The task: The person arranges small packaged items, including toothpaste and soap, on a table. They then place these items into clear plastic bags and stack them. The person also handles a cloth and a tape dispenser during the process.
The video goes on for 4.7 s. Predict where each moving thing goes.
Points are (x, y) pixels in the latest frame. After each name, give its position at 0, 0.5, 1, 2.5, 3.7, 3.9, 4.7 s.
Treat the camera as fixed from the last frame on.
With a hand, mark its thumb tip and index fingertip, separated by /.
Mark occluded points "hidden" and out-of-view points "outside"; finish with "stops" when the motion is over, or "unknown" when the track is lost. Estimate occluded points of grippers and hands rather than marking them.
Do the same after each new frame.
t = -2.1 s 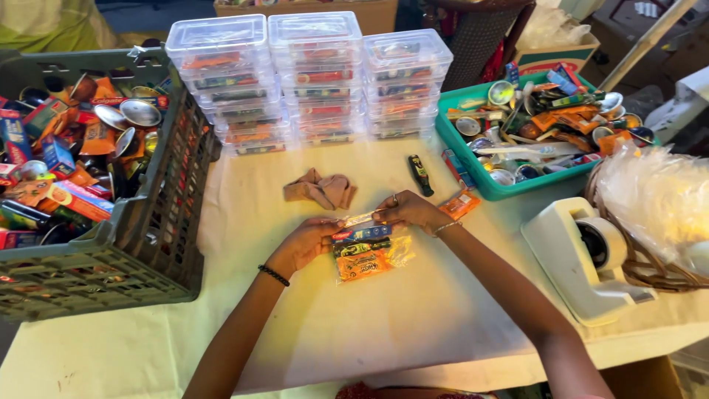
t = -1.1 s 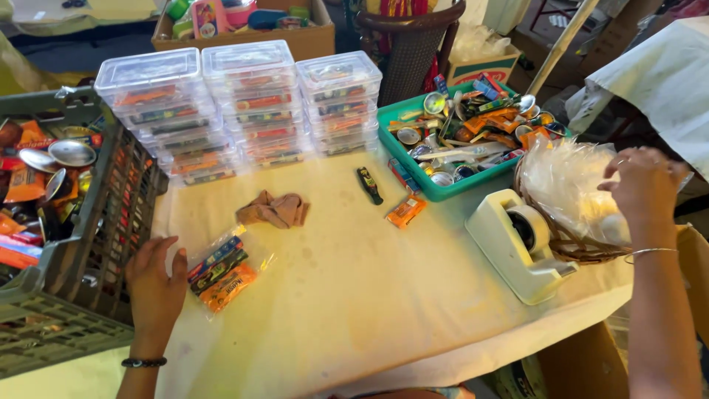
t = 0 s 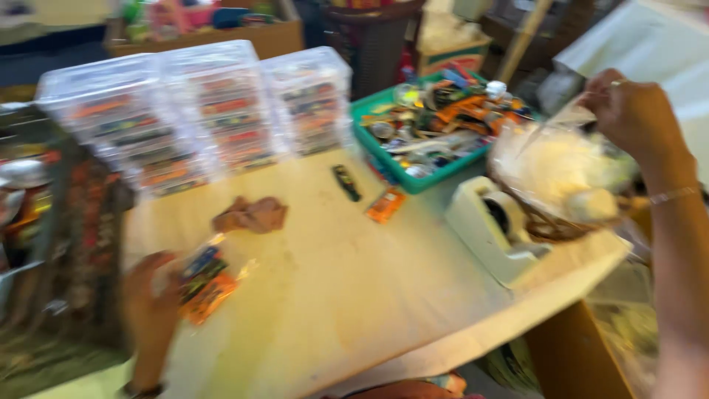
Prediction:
clear plastic bag: (548, 139) (324, 237) (324, 238) (314, 224) (301, 214) (294, 209) (294, 216)
black sachet: (347, 183) (347, 183) (347, 183) (347, 183) (342, 188) (344, 193) (321, 231)
crumpled brown cloth: (250, 215) (232, 223) (205, 222) stops
left hand: (179, 273)/(175, 259) (299, 226)/(279, 205) (284, 216)/(278, 210) (316, 247)/(315, 236) (310, 233)/(314, 234) (306, 228)/(309, 227) (312, 232)/(311, 225)
right hand: (581, 99)/(584, 106) (340, 211)/(338, 209) (342, 219)/(341, 218) (347, 211)/(331, 208) (353, 201)/(357, 190) (371, 189)/(364, 186) (330, 243)/(324, 225)

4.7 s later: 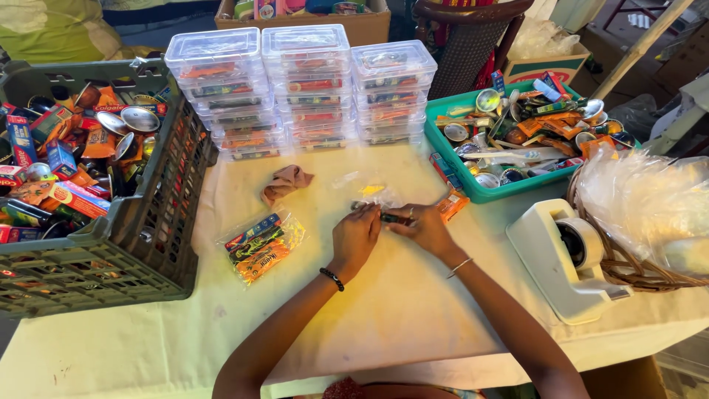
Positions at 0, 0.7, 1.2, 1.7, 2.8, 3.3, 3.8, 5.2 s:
black sachet: (383, 215) (381, 217) (368, 205) (371, 204) (371, 202) (366, 200) (353, 209) (349, 208)
orange soap packet: (450, 205) (450, 205) (450, 205) (450, 205) (450, 205) (450, 205) (450, 205) (429, 217)
left hand: (377, 213)/(377, 206) (368, 221)/(369, 201) (376, 221)/(375, 202) (366, 218)/(368, 195) (375, 221)/(372, 197) (386, 223)/(381, 204) (385, 227)/(377, 203) (385, 233)/(381, 215)
right hand: (390, 227)/(388, 209) (386, 227)/(391, 217) (386, 223)/(385, 215) (390, 223)/(388, 213) (391, 214)/(391, 209) (388, 226)/(393, 225) (387, 227)/(382, 220) (435, 201)/(424, 198)

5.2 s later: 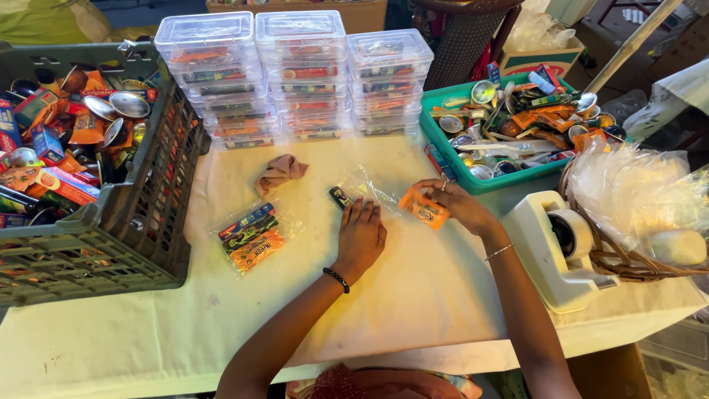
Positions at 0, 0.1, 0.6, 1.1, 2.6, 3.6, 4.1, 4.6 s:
orange soap packet: (424, 208) (420, 216) (404, 224) (398, 207) (347, 192) stops
small blue and red toothpaste box: (440, 163) (440, 163) (440, 163) (440, 163) (440, 163) (429, 166) (406, 181) (406, 183)
left hand: (380, 224)/(376, 207) (380, 224)/(375, 206) (376, 218)/(375, 199) (380, 218)/(377, 194) (383, 217)/(377, 197) (396, 238)/(398, 222) (394, 235)/(392, 218) (393, 236)/(388, 216)
right hand: (430, 193)/(420, 189) (423, 203)/(411, 198) (417, 229)/(404, 221) (404, 204)/(396, 201) (386, 222)/(393, 219) (428, 184)/(431, 168) (421, 190)/(421, 174) (423, 192)/(422, 179)

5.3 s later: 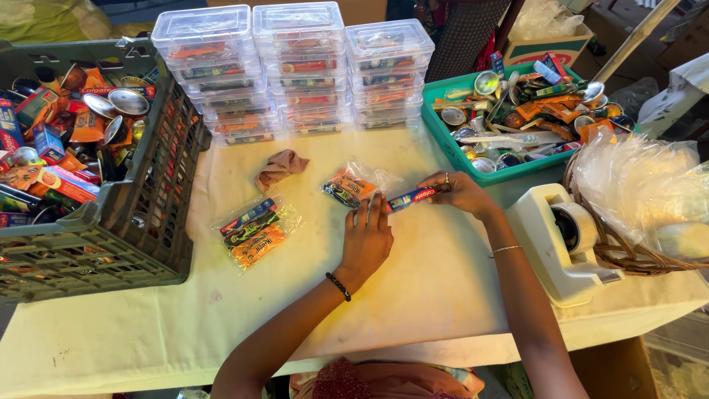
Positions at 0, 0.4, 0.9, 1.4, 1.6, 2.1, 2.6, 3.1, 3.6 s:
clear plastic bag: (361, 187) (358, 186) (361, 185) (359, 185) (357, 185) (355, 183) (356, 181) (375, 192) (372, 193)
black sachet: (341, 195) (343, 198) (343, 197) (341, 196) (341, 197) (336, 194) (336, 192) (354, 184) (367, 180)
orange soap packet: (352, 186) (353, 187) (352, 187) (349, 185) (347, 185) (345, 184) (347, 184) (370, 186) (380, 192)
small blue and red toothpaste box: (411, 198) (394, 185) (371, 179) (365, 175) (361, 174) (360, 173) (360, 173) (389, 188) (388, 204)
left hand: (389, 229)/(380, 198) (392, 232)/(384, 201) (394, 233)/(386, 203) (396, 234)/(387, 206) (397, 235)/(388, 205) (380, 222)/(367, 192) (380, 221)/(369, 198) (376, 225)/(367, 204) (323, 200)/(328, 174)
right hand: (428, 202)/(420, 189) (411, 198)/(419, 186) (395, 200)/(398, 192) (394, 201)/(392, 188) (394, 204)/(386, 184) (395, 202)/(391, 192) (396, 202)/(392, 184) (389, 233)/(405, 230) (364, 239)/(360, 236)

